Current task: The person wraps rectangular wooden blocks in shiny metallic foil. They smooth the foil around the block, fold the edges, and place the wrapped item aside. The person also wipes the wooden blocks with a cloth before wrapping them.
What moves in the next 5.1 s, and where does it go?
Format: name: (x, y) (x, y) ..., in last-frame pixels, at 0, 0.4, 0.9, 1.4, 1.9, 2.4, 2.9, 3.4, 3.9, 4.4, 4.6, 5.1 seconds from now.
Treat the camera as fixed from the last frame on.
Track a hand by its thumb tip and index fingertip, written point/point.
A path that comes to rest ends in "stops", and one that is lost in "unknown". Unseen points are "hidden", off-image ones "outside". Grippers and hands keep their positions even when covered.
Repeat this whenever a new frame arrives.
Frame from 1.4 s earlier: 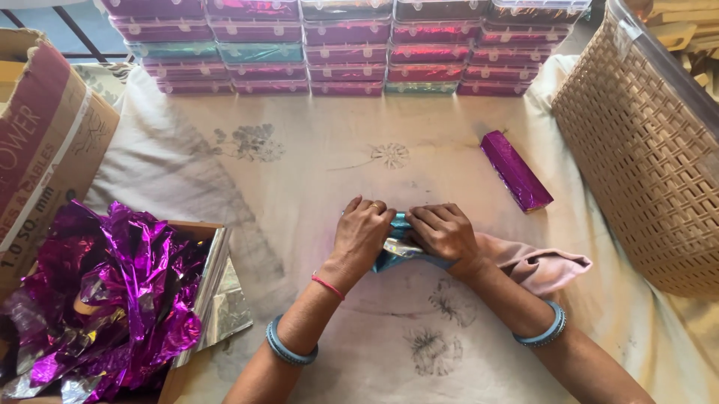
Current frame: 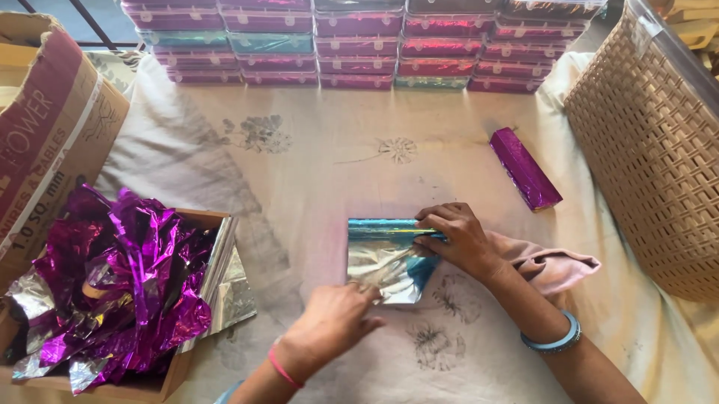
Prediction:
teal foil-wrapped block: (394, 231) (396, 234) (399, 234) (410, 238) (407, 229) (412, 231) (400, 234) (394, 238) (398, 241) (393, 243) (395, 248) (398, 258)
left hand: (380, 324)/(368, 298) (387, 213)/(384, 216) (391, 231)/(388, 225) (393, 241)/(390, 230) (389, 238)/(390, 223) (384, 237)/(393, 226) (376, 242)/(383, 223) (371, 238)/(371, 222) (372, 250)/(374, 232) (376, 241)/(368, 226) (377, 252)/(370, 236) (378, 267)/(369, 249)
right hand: (420, 241)/(421, 225) (434, 238)/(419, 229) (435, 235)/(421, 227) (442, 242)/(425, 221) (426, 250)/(421, 231) (457, 276)/(457, 267) (412, 236)/(403, 218) (409, 250)/(404, 231) (412, 247)/(408, 227) (410, 256)/(408, 236) (413, 251)/(409, 234) (413, 274)/(413, 249)

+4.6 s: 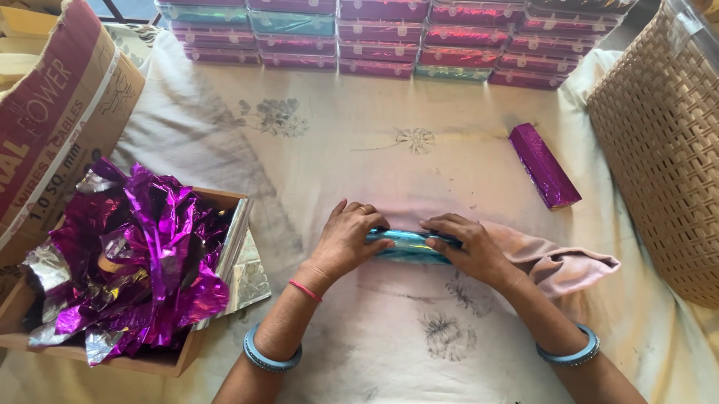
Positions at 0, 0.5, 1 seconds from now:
teal foil-wrapped block: (409, 244) (412, 254) (407, 263)
left hand: (390, 246)/(383, 230) (391, 262)/(382, 243) (385, 273)/(383, 241)
right hand: (427, 247)/(423, 229) (427, 271)/(427, 245) (424, 275)/(417, 252)

